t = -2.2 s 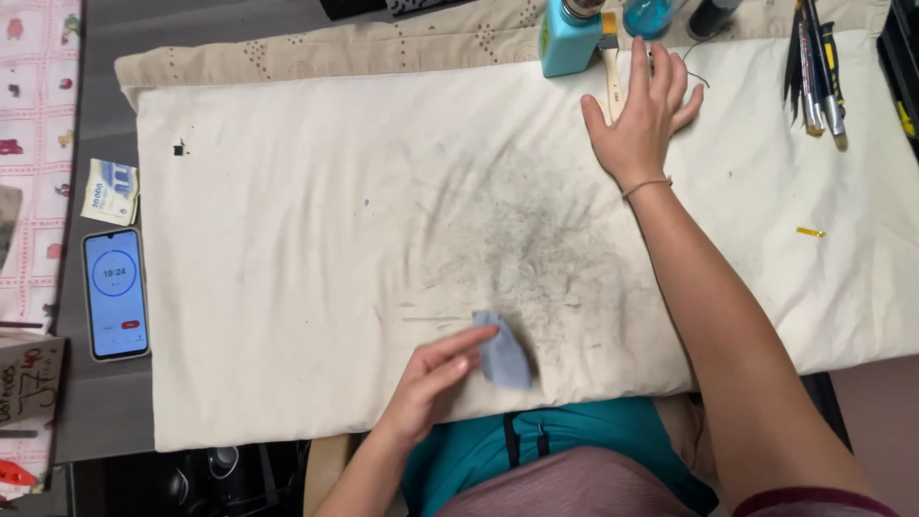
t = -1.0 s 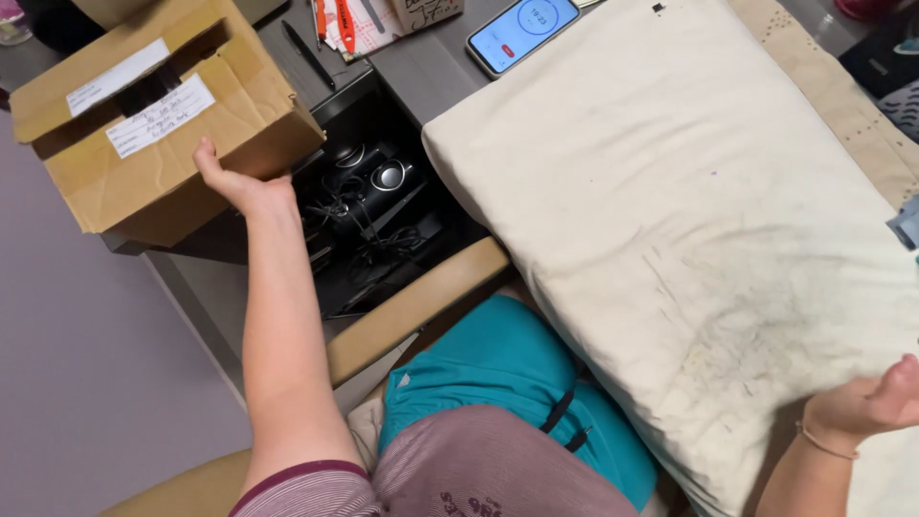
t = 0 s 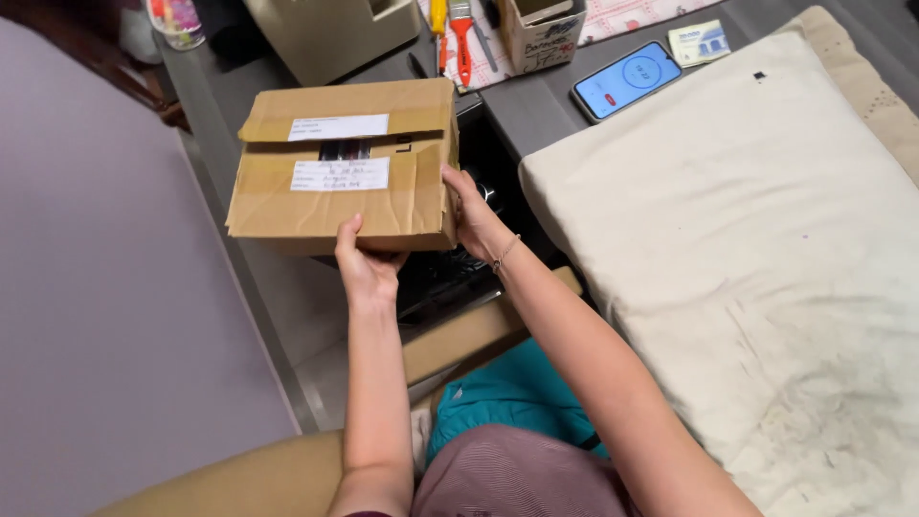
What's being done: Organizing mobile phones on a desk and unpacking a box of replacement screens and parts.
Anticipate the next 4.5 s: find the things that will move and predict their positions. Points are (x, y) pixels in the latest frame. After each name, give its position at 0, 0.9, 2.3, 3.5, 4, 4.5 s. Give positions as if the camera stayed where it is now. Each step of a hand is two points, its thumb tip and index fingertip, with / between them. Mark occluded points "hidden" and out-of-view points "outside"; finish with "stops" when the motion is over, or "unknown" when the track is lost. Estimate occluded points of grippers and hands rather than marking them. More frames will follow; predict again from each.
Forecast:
brown cardboard box of phone screens: (347, 165) (872, 278) outside outside (882, 282) (859, 266)
left hand: (356, 205)/(362, 213) (748, 256)/(736, 264) (838, 363)/(825, 311) (815, 355)/(802, 359) (751, 335)/(820, 311) (751, 314)/(814, 312)
right hand: (436, 157)/(463, 166) (815, 376)/(816, 343) (882, 451)/(907, 427) outside outside outside

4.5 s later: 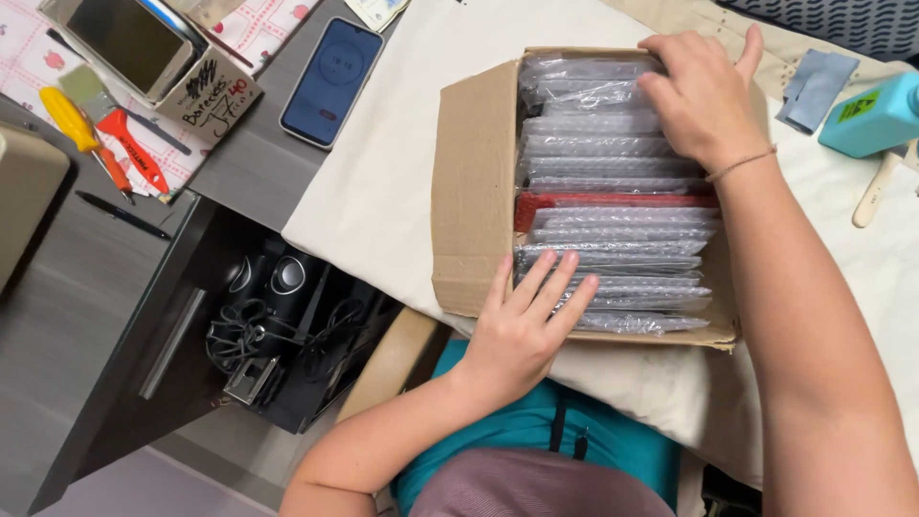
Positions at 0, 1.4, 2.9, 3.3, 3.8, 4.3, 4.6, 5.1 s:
brown cardboard box of phone screens: (610, 198) (622, 236) (631, 228) (623, 219) stops
bubble-wrapped screen labelled A32 4G: (639, 323) (639, 323) (632, 209) (667, 240) (669, 262) (918, 361) (816, 332) (816, 332)
bagged screen with long orange flex cable: hidden (627, 309) (627, 309) (627, 309) (627, 309) (627, 309) (612, 302) (625, 288)
left hand: (545, 308)/(593, 279) (607, 286)/(611, 249) (548, 234)/(540, 229) (587, 291)/(560, 279) (594, 301)/(561, 289) (565, 297)/(578, 281) (567, 269)/(568, 273) (558, 255)/(558, 261)
right hand: (648, 75)/(644, 51) (690, 405)/(664, 361) (649, 355)/(679, 300) (648, 328)/(645, 320) (640, 333)/(632, 328) outside (841, 416)/(849, 442) (868, 377)/(911, 380)

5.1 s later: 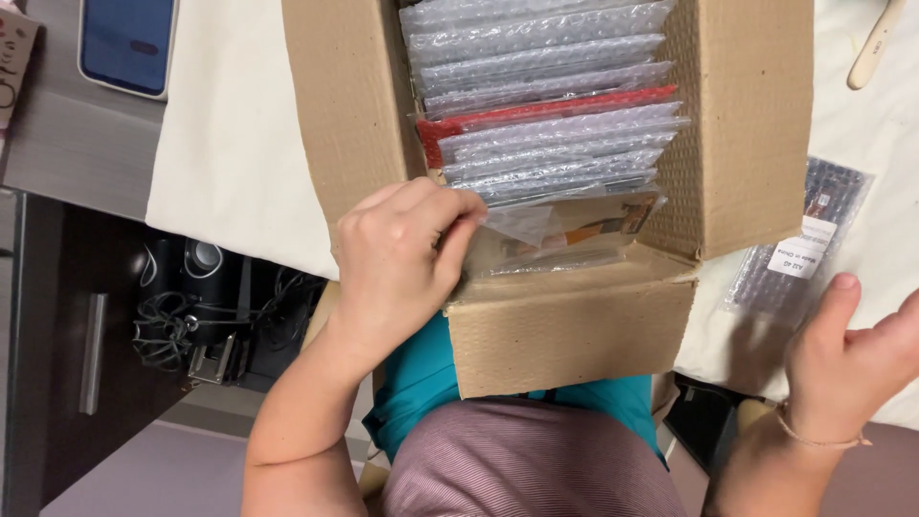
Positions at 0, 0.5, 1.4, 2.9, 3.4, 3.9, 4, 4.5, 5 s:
bagged screen with long orange flex cable: (567, 230) (559, 238) (541, 281) hidden (833, 278) (781, 304) stops
left hand: (473, 207)/(474, 216) (477, 208)/(478, 217) (545, 292)/(528, 258) (518, 274)/(531, 233) (498, 256)/(515, 230) (523, 337)/(509, 331) (528, 367)/(520, 327) (500, 392)/(516, 340) (481, 390)/(514, 342)
right hand: (856, 281)/(906, 278) (645, 241)/(637, 227) (584, 262)/(575, 272) unknown

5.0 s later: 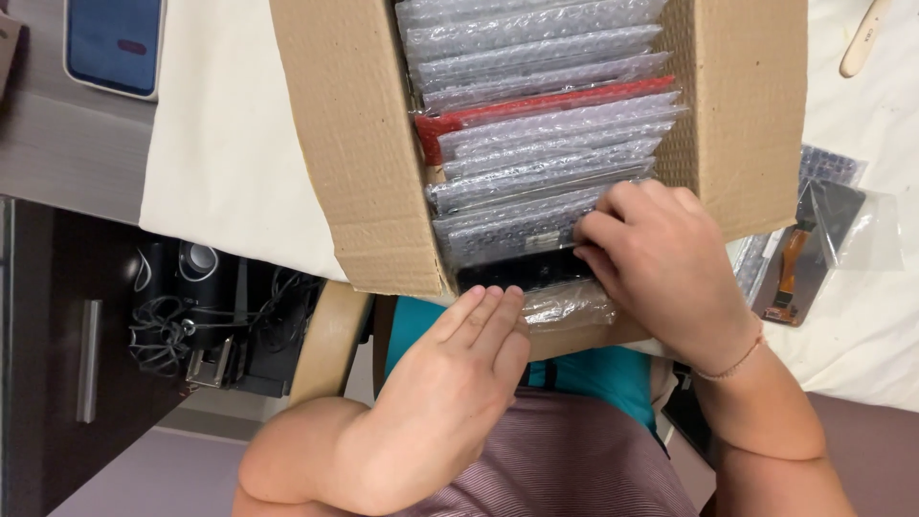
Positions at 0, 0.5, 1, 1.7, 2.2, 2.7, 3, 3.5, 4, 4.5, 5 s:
bagged screen with shiny back and short connector: (524, 269) (527, 199) (527, 203) (533, 199) (524, 266) (878, 267) (842, 232) (817, 231) stops
left hand: (484, 385)/(516, 336) (515, 405)/(519, 325) (516, 406)/(520, 327) (519, 406)/(520, 323) (522, 427)/(521, 314) (544, 379)/(516, 322) (573, 349)/(532, 272) (551, 344)/(519, 260) (545, 347)/(578, 295) (561, 378)/(545, 279) (567, 380)/(538, 276)
right hand: (575, 245)/(588, 241) (605, 194)/(604, 197) (605, 197)/(605, 197) (612, 196)/(597, 186) (587, 239)/(586, 245) outside/(892, 257) (860, 270)/outside (784, 227)/(818, 184) (616, 198)/(593, 172) (575, 239)/(611, 256) (576, 248)/(586, 223)

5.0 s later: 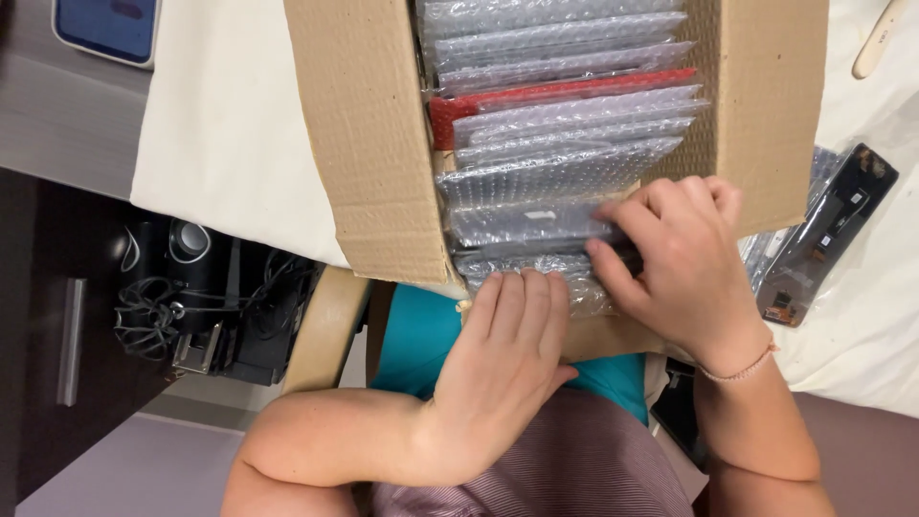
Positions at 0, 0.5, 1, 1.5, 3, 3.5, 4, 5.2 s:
left hand: (575, 374)/(553, 268) (560, 329)/(554, 270) (585, 324)/(546, 234) (574, 310)/(542, 240) (570, 305)/(544, 239) (574, 304)/(545, 235) (570, 303)/(544, 238) (551, 262)/(552, 238)
right hand: (592, 241)/(603, 216) (596, 237)/(573, 175) (622, 257)/(575, 238) (662, 187)/(597, 140) (642, 176)/(627, 152) (646, 223)/(634, 236) (667, 165)/(634, 129) (671, 163)/(640, 120)

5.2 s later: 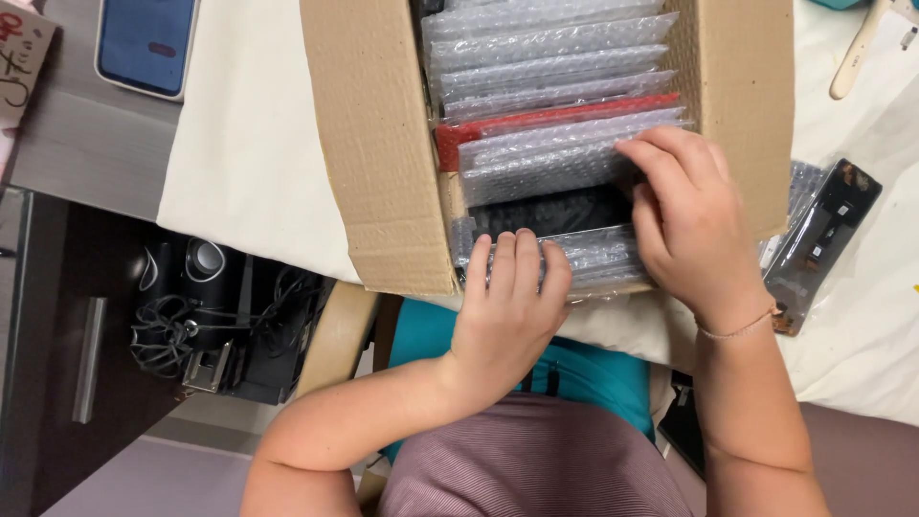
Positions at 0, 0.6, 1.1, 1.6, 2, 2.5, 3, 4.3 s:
left hand: (546, 273)/(547, 250) (560, 290)/(562, 247) (562, 281)/(559, 242) (557, 284)/(557, 243) (553, 279)/(555, 242) (563, 279)/(556, 240) (562, 278)/(555, 241) (553, 280)/(556, 241)
right hand: (653, 180)/(623, 142) (651, 206)/(614, 148) (639, 204)/(610, 138) (641, 199)/(613, 209) (652, 212)/(636, 120) (675, 194)/(635, 142) (657, 199)/(610, 179) (642, 200)/(605, 177)

